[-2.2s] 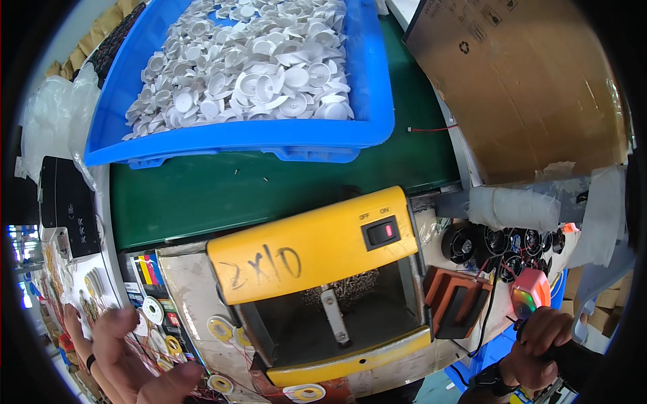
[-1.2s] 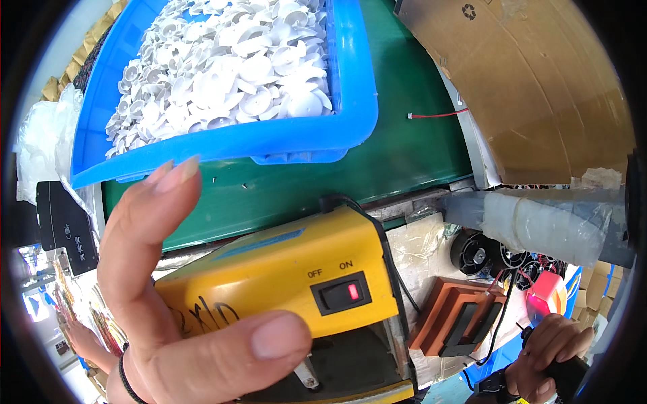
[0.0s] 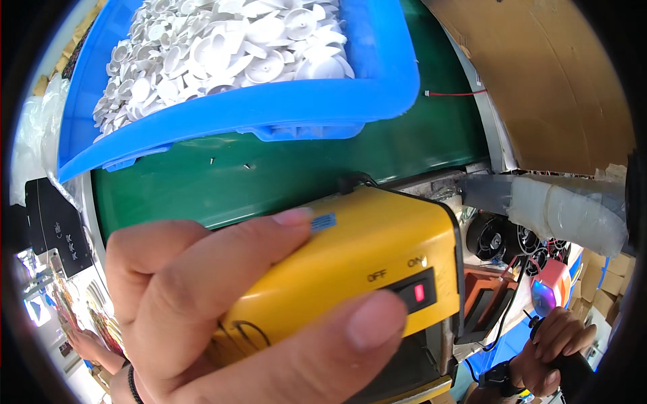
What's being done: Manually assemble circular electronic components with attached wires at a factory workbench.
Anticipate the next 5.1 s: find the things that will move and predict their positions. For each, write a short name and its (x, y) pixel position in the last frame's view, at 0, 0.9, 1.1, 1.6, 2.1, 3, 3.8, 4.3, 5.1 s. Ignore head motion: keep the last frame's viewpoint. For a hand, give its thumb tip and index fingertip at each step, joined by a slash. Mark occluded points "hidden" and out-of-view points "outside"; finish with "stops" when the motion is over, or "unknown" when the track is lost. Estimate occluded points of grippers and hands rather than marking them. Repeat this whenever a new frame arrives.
black electric screwdriver: (570, 368) (546, 387) (533, 362) hidden hidden hidden hidden hidden outside
white and yellow wired disc: (313, 397) (313, 397) (313, 397) (313, 397) (313, 397) (334, 387) (333, 394) (333, 394) (335, 385)
left hand: outside/(374, 271) (339, 351)/(347, 253) (346, 350)/(368, 300) (342, 394)/(289, 395) (327, 403)/(311, 398) (345, 389)/(331, 383) outside outside (339, 388)/(331, 389)
right hand: (549, 377)/(568, 348) (501, 388)/(514, 360) (456, 366)/(471, 355) outside unknown

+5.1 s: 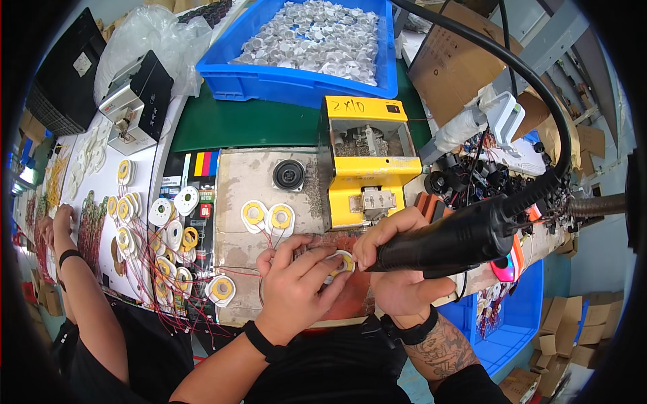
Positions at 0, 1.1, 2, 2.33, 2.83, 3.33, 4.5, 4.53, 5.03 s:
black electric screwdriver: (445, 242) (525, 209) (501, 230) (502, 234) (504, 252) (525, 217) (431, 231) (430, 231) (420, 241)
left hand: (341, 275)/(339, 262) (347, 268)/(347, 235) (357, 163)/(357, 136) (357, 155)/(352, 127) (365, 160)/(354, 128) (341, 185)/(336, 149) (349, 278)/(341, 247) stops
right hand: (457, 298)/(383, 232) (538, 267)/(466, 201) (519, 278)/(450, 219) (523, 282)/(455, 218) (518, 295)/(465, 236) (545, 276)/(472, 199) (454, 290)/(371, 224) (451, 293)/(369, 226) (432, 304)/(361, 233)

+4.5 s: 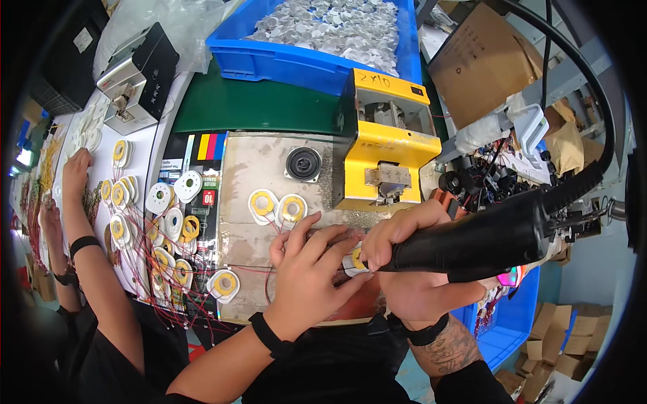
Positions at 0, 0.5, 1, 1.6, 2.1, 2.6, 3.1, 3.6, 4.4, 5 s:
black electric screwdriver: (467, 240) (455, 249) (490, 268) (527, 304) (518, 290) (521, 297) (517, 289) (476, 259) (456, 253) (434, 258)
left hand: (361, 276)/(355, 244) (360, 276)/(355, 244) (361, 283)/(358, 263) (363, 293)/(372, 275) (365, 295)/(369, 282) (366, 292)/(363, 287) (363, 288)/(363, 281) (360, 281)/(350, 241) (359, 279)/(352, 243) (355, 279)/(351, 243)
right hand: (489, 304)/(397, 228) (469, 315)/(387, 234) (511, 348)/(421, 244) (551, 371)/(463, 278) (544, 356)/(460, 274) (545, 357)/(462, 278) (543, 356)/(467, 275) (500, 323)/(414, 235) (475, 316)/(399, 237) (433, 318)/(380, 239)

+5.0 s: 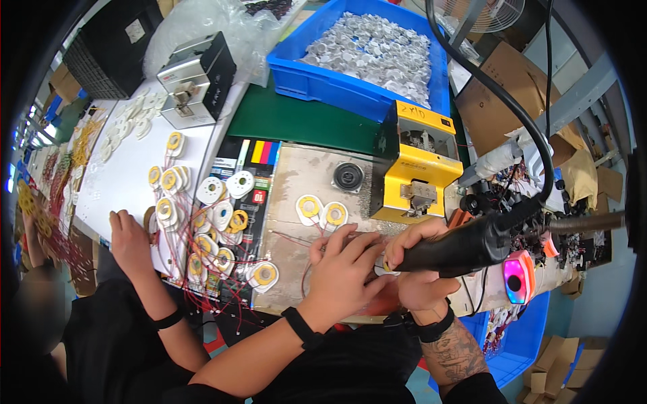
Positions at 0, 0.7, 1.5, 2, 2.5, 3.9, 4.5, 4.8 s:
black electric screwdriver: (453, 250) (509, 297) (501, 302) (507, 292) (501, 281) (505, 277) (513, 209) (495, 180)
white and yellow wired disc: (384, 264) (309, 218) (313, 204) stops
white and yellow wired disc: (263, 275) (263, 275) (263, 275) (266, 278) (273, 265) (232, 203) (387, 267) (387, 258)
left hand: (382, 280)/(383, 247) (315, 234)/(304, 213) (310, 295)/(311, 277) (270, 290)/(266, 258) (275, 281)/(272, 253) (235, 221)/(229, 209) (379, 286)/(385, 276) (381, 279)/(385, 266)
right hand: (453, 292)/(410, 239) (519, 336)/(469, 279) (512, 341)/(467, 286) (522, 336)/(474, 274) (523, 330)/(466, 264) (528, 322)/(468, 262) (535, 250)/(478, 193) (513, 218)/(456, 173)

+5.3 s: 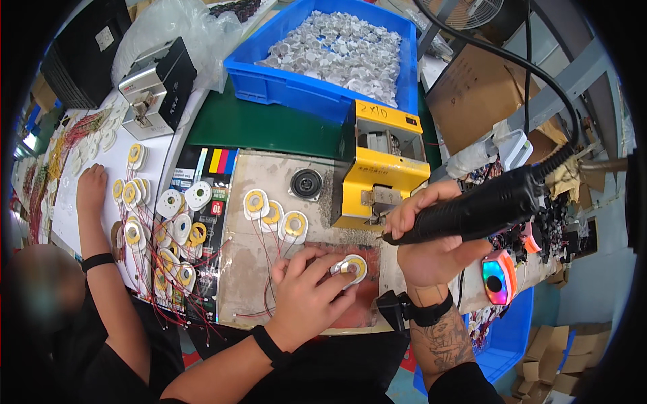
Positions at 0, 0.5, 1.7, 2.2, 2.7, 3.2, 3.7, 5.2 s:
black electric screwdriver: (467, 210) (449, 243) (466, 254) (477, 193) (474, 211) (445, 255) (437, 255) (485, 283)
white and yellow wired disc: (351, 269) (351, 269) (349, 267) (356, 263) (356, 263) (351, 270) (351, 268) (302, 224)
left hand: (348, 289)/(350, 278) (347, 289)/(351, 277) (351, 286)/(352, 275) (354, 283)/(355, 272) (353, 283)/(355, 270) (356, 285)/(351, 257) (354, 284)/(352, 258) (151, 244)/(135, 237)
right hand: (492, 254)/(423, 201) (475, 290)/(401, 233) (460, 296)/(403, 230) (501, 242)/(435, 171) (509, 258)/(433, 199) (461, 310)/(395, 238) (447, 309)/(391, 239) (508, 317)/(468, 260)

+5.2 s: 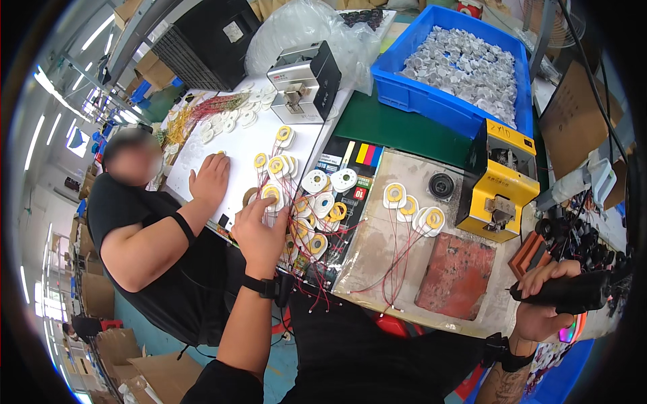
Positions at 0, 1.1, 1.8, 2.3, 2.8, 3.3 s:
black electric screwdriver: (564, 292) (559, 291) (560, 293) (566, 204) (563, 225) (550, 235)
white and yellow wired disc: (271, 196) (257, 200) (272, 219) (394, 269) (470, 258) (470, 257)
left hand: (286, 212)/(272, 203) (268, 209)/(257, 204) (281, 229)/(268, 221) (384, 291)/(384, 274) (460, 282)/(464, 267) (462, 281)/(464, 266)
right hand: (573, 324)/(555, 271) (567, 323)/(549, 270) (567, 330)/(551, 271) (579, 238)/(542, 189) (584, 262)/(540, 213) (556, 266)/(521, 226)

